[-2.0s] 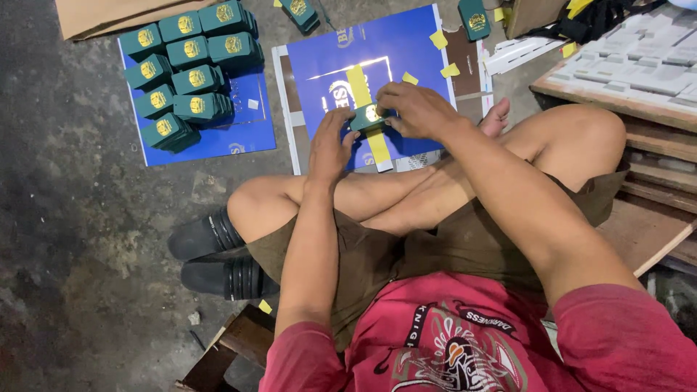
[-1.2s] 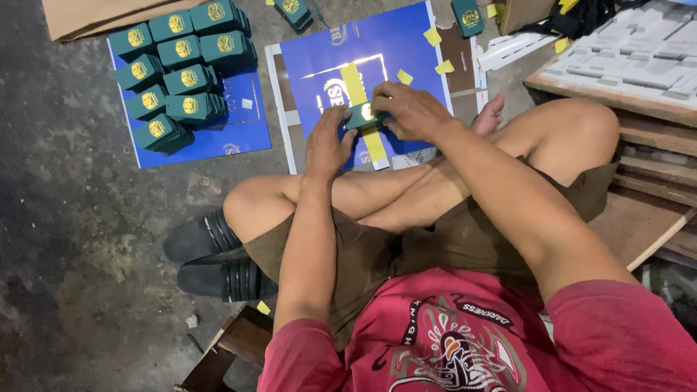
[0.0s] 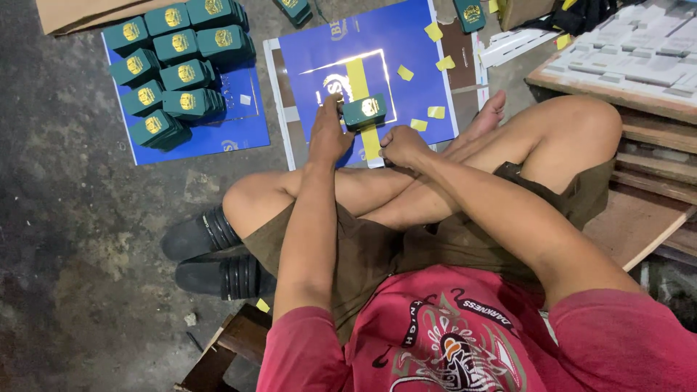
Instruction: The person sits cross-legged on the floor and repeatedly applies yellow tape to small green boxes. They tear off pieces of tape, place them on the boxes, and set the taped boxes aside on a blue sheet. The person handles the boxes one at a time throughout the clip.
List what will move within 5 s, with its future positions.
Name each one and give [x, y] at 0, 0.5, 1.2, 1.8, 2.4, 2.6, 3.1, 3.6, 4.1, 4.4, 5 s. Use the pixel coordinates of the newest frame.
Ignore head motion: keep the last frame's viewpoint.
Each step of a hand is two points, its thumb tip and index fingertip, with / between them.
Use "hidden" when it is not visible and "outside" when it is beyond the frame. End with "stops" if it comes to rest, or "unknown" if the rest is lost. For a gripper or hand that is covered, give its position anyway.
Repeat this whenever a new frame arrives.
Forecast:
green card stack with gold logo: [364, 111] [366, 106] [360, 109] [366, 107] [364, 103] [366, 104] [365, 100] [367, 100] [367, 99] [362, 96] [369, 98]
yellow tape strip: [369, 135] [369, 132] [369, 132] [355, 83] [349, 74] [350, 75] [350, 71] [351, 71] [347, 69] [350, 90] [371, 121]
left hand: [352, 132]/[341, 96] [359, 132]/[341, 96] [359, 127]/[355, 105] [355, 113]/[353, 117] [353, 113]/[353, 118] [355, 115]/[354, 119] [354, 112]/[355, 115] [357, 114]/[355, 116] [355, 110]/[354, 112] [350, 108]/[352, 109] [358, 103]/[358, 105]
right hand: [382, 154]/[382, 148] [393, 118]/[385, 105] [377, 115]/[370, 111] [359, 66]/[350, 44] [355, 74]/[347, 47] [354, 76]/[350, 53] [356, 74]/[341, 43] [361, 75]/[344, 47] [349, 80]/[340, 48] [350, 72]/[351, 70] [377, 91]/[376, 88]

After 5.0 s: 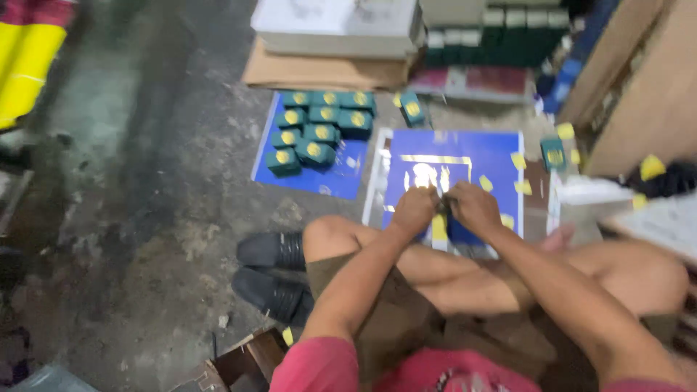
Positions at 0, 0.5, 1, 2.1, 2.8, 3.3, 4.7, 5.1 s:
yellow tape strip: [439, 222] [446, 224] [447, 223] [446, 205] [444, 209] [444, 210] [451, 212] [450, 211]
left hand: [432, 206]/[432, 207] [443, 210]/[447, 200] [441, 208]/[442, 206] [432, 209]/[435, 209] [435, 213]/[434, 212] [430, 214]/[433, 208] [448, 218]/[439, 222] [448, 218]/[439, 220]
right hand: [452, 201]/[452, 199] [454, 201]/[453, 204] [455, 205]/[452, 210] [449, 231]/[451, 230] [449, 220]/[448, 224] [455, 219]/[458, 218] stops

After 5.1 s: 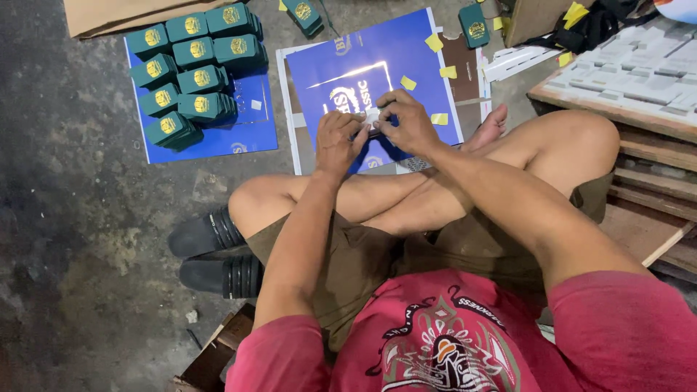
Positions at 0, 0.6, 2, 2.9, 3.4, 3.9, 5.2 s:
green card stack with gold logo: [370, 119] [370, 118] [337, 9] outside hidden hidden hidden
yellow tape strip: [371, 117] [370, 118] [339, 9] hidden hidden hidden hidden
left hand: [371, 125]/[363, 130] [367, 124]/[353, 110] [295, 62]/[292, 57] [294, 52]/[289, 43] [288, 56]/[292, 54] [284, 84]/[288, 79] [300, 104]/[298, 104]
right hand: [379, 124]/[383, 123] [377, 119]/[383, 103] [348, 13]/[360, 24] outside outside outside [479, 4]/[479, 9]

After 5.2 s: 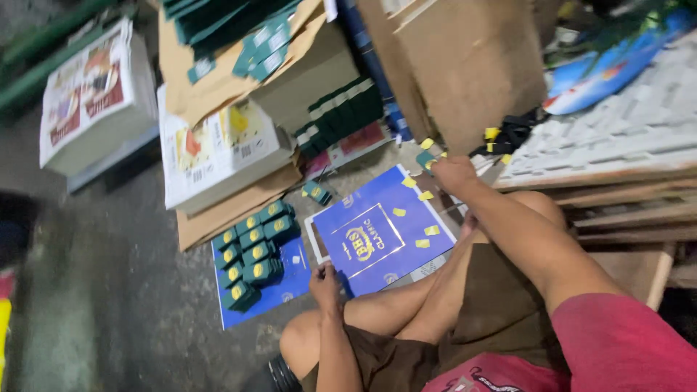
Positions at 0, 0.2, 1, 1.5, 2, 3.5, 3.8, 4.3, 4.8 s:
yellow tape strip: hidden hidden hidden [362, 191] [372, 220] [371, 238] [367, 248] stops
left hand: [332, 262]/[331, 263] [333, 264]/[333, 264] [365, 226]/[383, 228] [366, 222]/[367, 221] [381, 234]/[370, 247] [382, 257]/[376, 265] [364, 263]/[361, 269] [310, 251]/[317, 249] [290, 241]/[291, 240]
right hand: [441, 171]/[444, 173] [429, 159]/[427, 158] [402, 184]/[396, 183] [407, 228]/[392, 236] [417, 211]/[408, 203] [420, 230]/[431, 219] [406, 231]/[409, 219] [325, 238]/[315, 217] [303, 235]/[290, 212]

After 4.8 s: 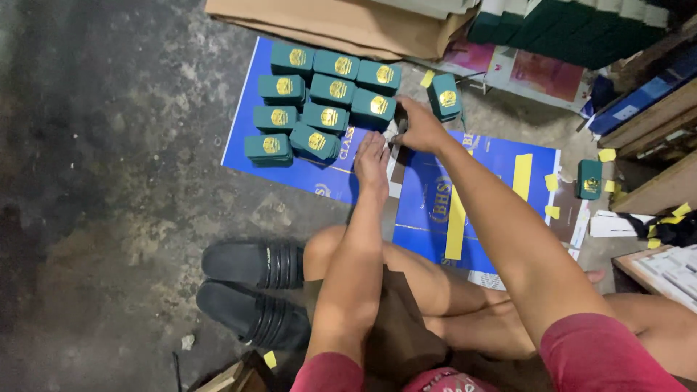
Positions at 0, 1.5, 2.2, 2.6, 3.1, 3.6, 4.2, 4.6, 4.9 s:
green card stack with gold logo: [374, 107] [377, 117] [384, 127] [451, 156] [475, 196] [473, 208] [491, 211] stops
left hand: [377, 138]/[369, 129] [363, 136]/[370, 133] [359, 123]/[362, 132] [383, 142]/[408, 147] [474, 221]/[491, 178] [464, 228]/[477, 188] [480, 235]/[483, 185] [482, 232]/[480, 184] [475, 231]/[475, 189]
right hand: [393, 138]/[394, 96] [376, 124]/[388, 123] [385, 144]/[395, 133] [460, 167]/[456, 154] [476, 217]/[486, 179] [473, 219]/[481, 178] [496, 238]/[503, 186] [507, 235]/[506, 182] [498, 235]/[506, 181]

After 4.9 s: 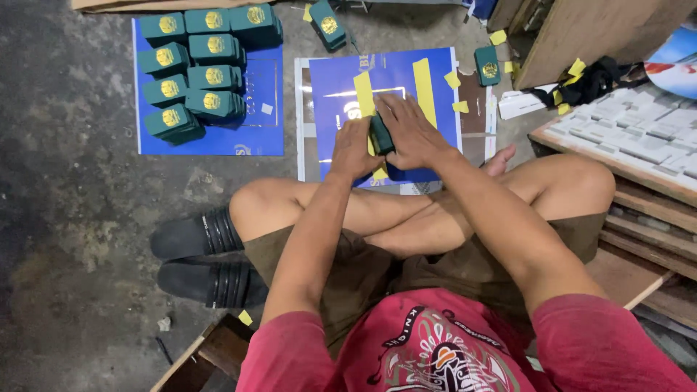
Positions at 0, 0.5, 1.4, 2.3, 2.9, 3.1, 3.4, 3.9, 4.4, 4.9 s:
green card stack with gold logo: [380, 134] [383, 133] [378, 136] [373, 120] stops
yellow tape strip: [368, 111] [368, 111] [368, 111] [368, 111] [368, 111] [368, 111] [368, 111] [368, 111] [368, 111] [384, 138]
left hand: [383, 160]/[370, 119] [384, 159]/[373, 118] [369, 149]/[369, 114] [375, 139]/[352, 108] [366, 125]/[343, 122] [365, 126]/[346, 123] [362, 123]/[346, 121] [368, 148]/[360, 116] [368, 144]/[356, 111] [356, 147]/[346, 106]
right hand: [390, 154]/[374, 98] [397, 153]/[382, 103] [384, 153]/[372, 107] [386, 131]/[378, 93] [379, 124]/[384, 121] [377, 126]/[383, 122] [380, 120]/[393, 112] [395, 132]/[385, 117] [394, 128]/[386, 119] [378, 171]/[398, 156]

